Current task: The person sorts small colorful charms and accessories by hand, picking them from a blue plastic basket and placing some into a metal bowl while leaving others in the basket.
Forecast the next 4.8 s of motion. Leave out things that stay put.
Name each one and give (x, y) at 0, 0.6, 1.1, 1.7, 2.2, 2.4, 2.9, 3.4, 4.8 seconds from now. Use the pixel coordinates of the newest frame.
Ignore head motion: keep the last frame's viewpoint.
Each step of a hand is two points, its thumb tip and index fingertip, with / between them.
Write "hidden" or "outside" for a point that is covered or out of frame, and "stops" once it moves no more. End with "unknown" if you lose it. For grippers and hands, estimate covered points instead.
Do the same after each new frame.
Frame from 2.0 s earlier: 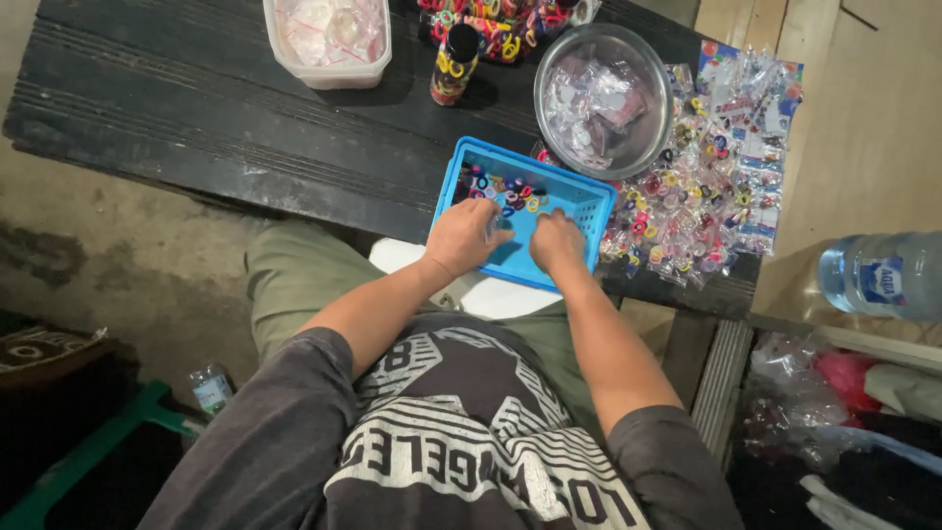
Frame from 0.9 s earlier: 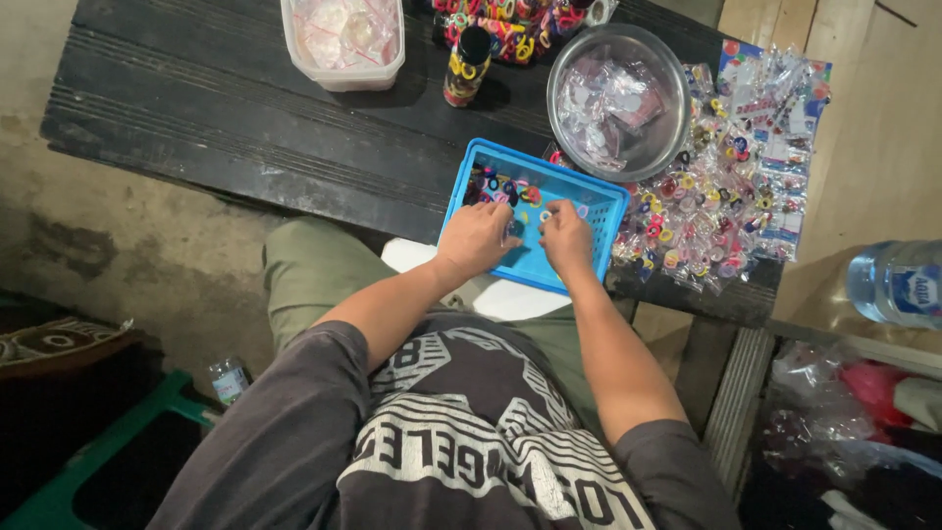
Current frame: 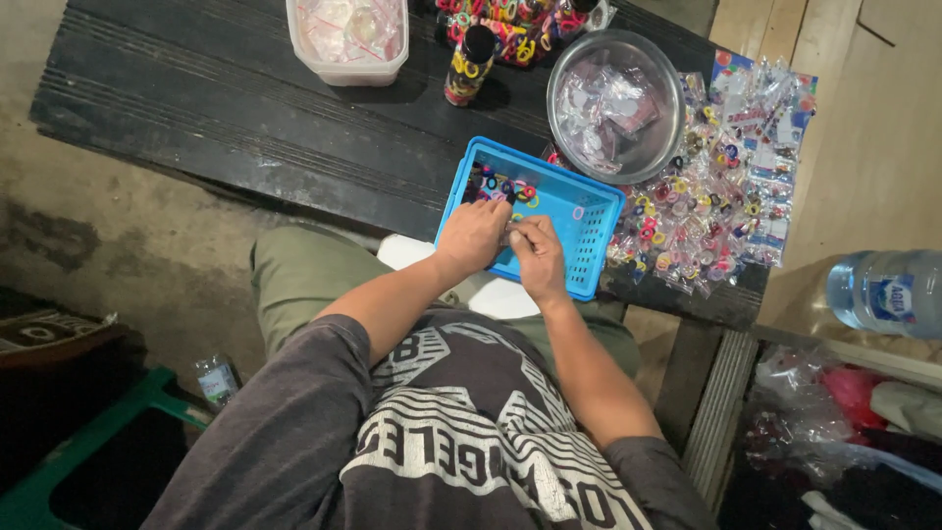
right hand: (514, 233)/(507, 231) (503, 244)/(500, 233) (500, 234)/(498, 207) (519, 219)/(517, 211) (539, 217)/(541, 212) (539, 222)/(536, 215) (539, 223)/(532, 212) (536, 232)/(529, 218) (501, 238)/(502, 238)

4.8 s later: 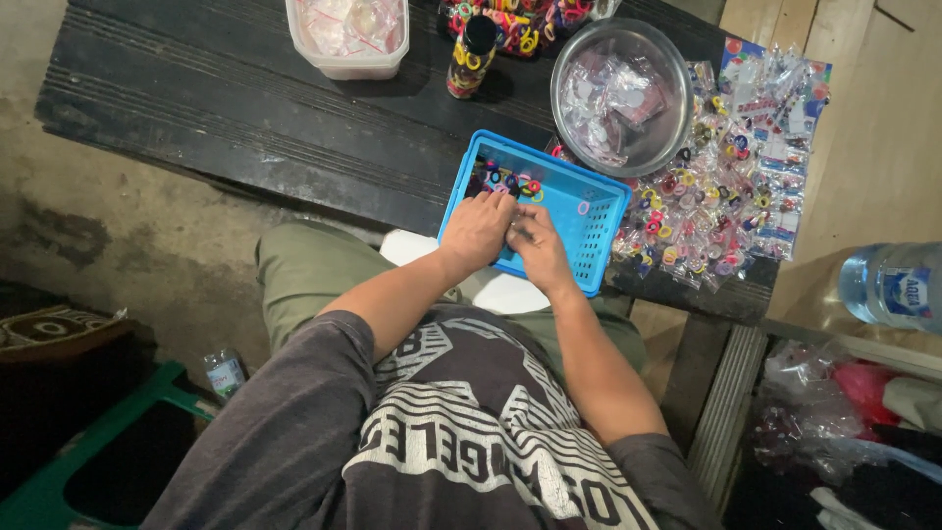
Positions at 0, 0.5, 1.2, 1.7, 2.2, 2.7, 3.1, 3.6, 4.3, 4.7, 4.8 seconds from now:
left hand: (507, 222)/(504, 216) (507, 229)/(506, 215) (512, 231)/(505, 217) (513, 226)/(505, 217) (511, 227)/(504, 217) (509, 228)/(500, 218) (510, 222)/(503, 216) (511, 224)/(504, 214) (506, 223)/(516, 183) (513, 244)/(519, 207) (515, 252)/(510, 231)
right hand: (505, 234)/(507, 233) (512, 232)/(516, 233) (511, 230)/(525, 224) (508, 237)/(513, 227) (494, 256)/(499, 248) (520, 228)/(520, 221) (518, 217)/(523, 215) (499, 234)/(502, 228) (530, 224)/(534, 214) (526, 225)/(528, 231) (515, 227)/(513, 237)

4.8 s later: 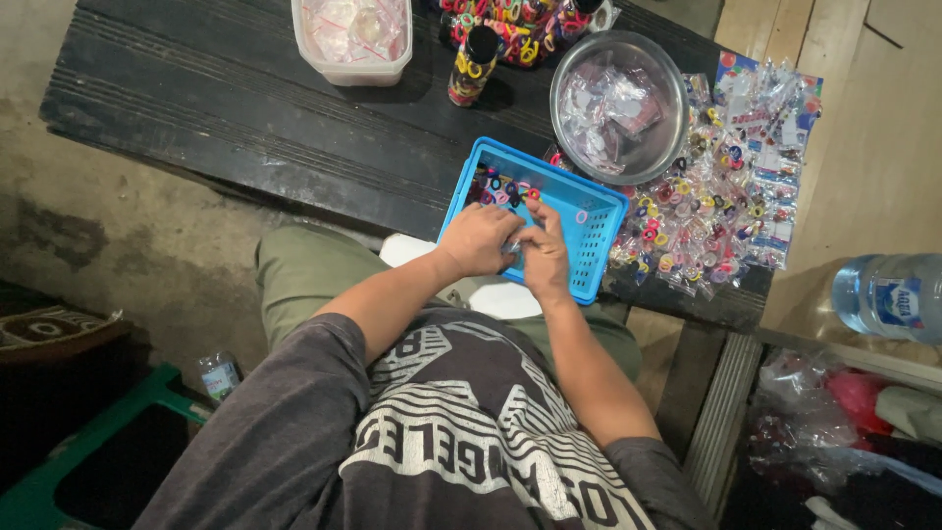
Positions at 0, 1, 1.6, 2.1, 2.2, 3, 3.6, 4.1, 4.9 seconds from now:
small clear plastic bag: (515, 240) (512, 235) (513, 230) (512, 232) (510, 232) (525, 223) (520, 227) (517, 234) (647, 232)
pink hair tie: (533, 193) hidden (549, 212) (515, 224) (513, 229) (532, 222) (526, 225) (575, 225) (661, 225)
left hand: (514, 257)/(509, 237) (510, 237)/(503, 226) (509, 232)/(502, 224) (510, 230)/(501, 223) (511, 230)/(500, 223) (504, 236)/(521, 189) (499, 236)/(520, 196) (515, 232)/(505, 229) (531, 236)/(523, 211)
right hand: (514, 232)/(512, 242) (529, 232)/(534, 195) (542, 218)/(548, 214) (521, 222)/(528, 221) (513, 227)/(518, 226) (540, 228)/(536, 222) (533, 226)/(535, 223) (517, 239)/(519, 234) (668, 230)/(665, 228)

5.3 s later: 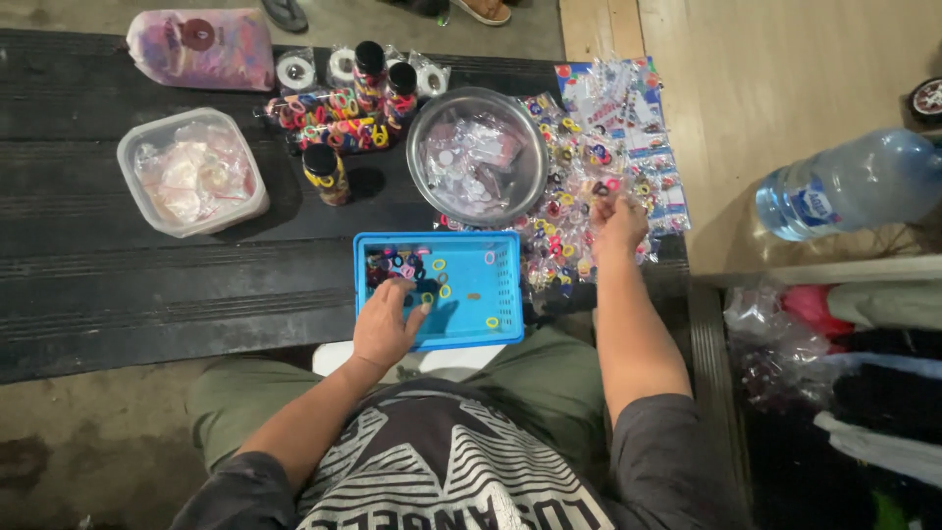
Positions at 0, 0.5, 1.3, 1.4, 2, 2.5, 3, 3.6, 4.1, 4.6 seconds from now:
small clear plastic bag: hidden hidden (490, 163) (497, 165) (443, 290) (434, 291) (429, 305) stops
left hand: (425, 308)/(412, 290) (430, 307)/(418, 290) (434, 309)/(420, 294) (435, 307)/(422, 294) (447, 324)/(434, 270) (426, 302)/(414, 303) (430, 314)/(414, 285) (427, 307)/(413, 313) stops
right hand: (622, 199)/(616, 197) (511, 164)/(512, 147) (492, 163)/(483, 165) (505, 159)/(492, 158) (444, 260)/(444, 265) (459, 274)/(454, 260) (441, 307)/(435, 309) (427, 311)/(435, 319) (430, 312)/(429, 316) (434, 308)/(428, 318)

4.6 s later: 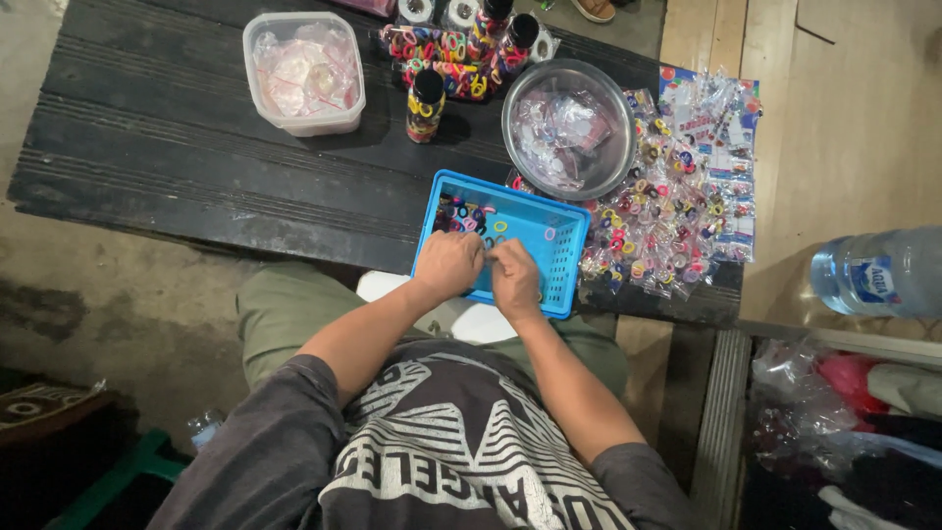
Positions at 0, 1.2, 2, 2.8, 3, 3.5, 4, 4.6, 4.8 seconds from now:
left hand: (480, 249)/(469, 255) (477, 266)/(482, 242) (481, 261)/(478, 255) (482, 261)/(473, 259) (481, 262)/(474, 258) (485, 251)/(475, 240) (483, 255)/(474, 247) (482, 261)/(472, 250) (494, 266)/(472, 248)
right hand: (495, 252)/(487, 259) (482, 263)/(478, 268) (493, 257)/(483, 266) (490, 256)/(482, 268) (487, 254)/(481, 265) (479, 254)/(469, 251) (460, 233)/(447, 212) (503, 233)/(501, 224) (508, 237)/(512, 229)

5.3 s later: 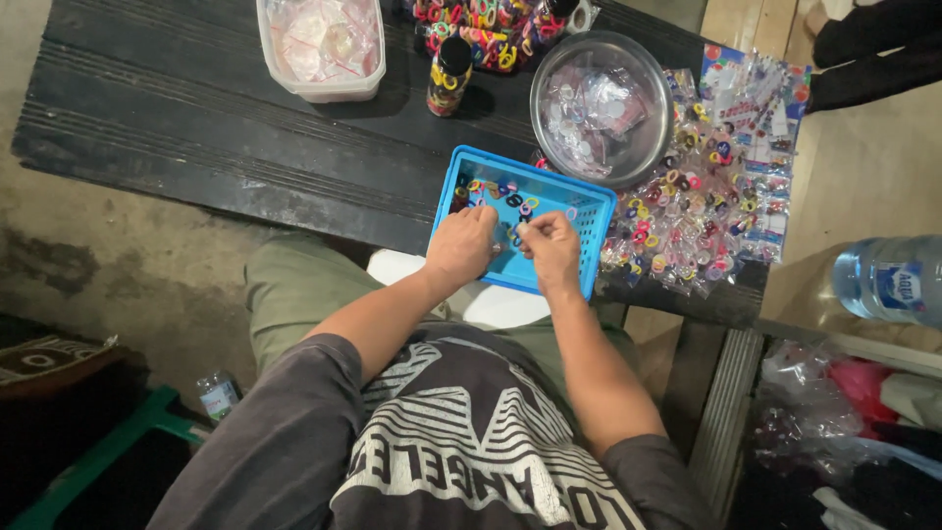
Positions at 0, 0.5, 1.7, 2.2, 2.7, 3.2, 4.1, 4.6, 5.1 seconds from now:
right hand: (521, 227)/(530, 226) (496, 237)/(487, 239) (490, 247)/(489, 253) (501, 237)/(491, 241) (515, 248)/(515, 237) (506, 255)/(504, 247) (503, 253)/(498, 227) (501, 248)/(504, 244) (534, 236)/(531, 226)

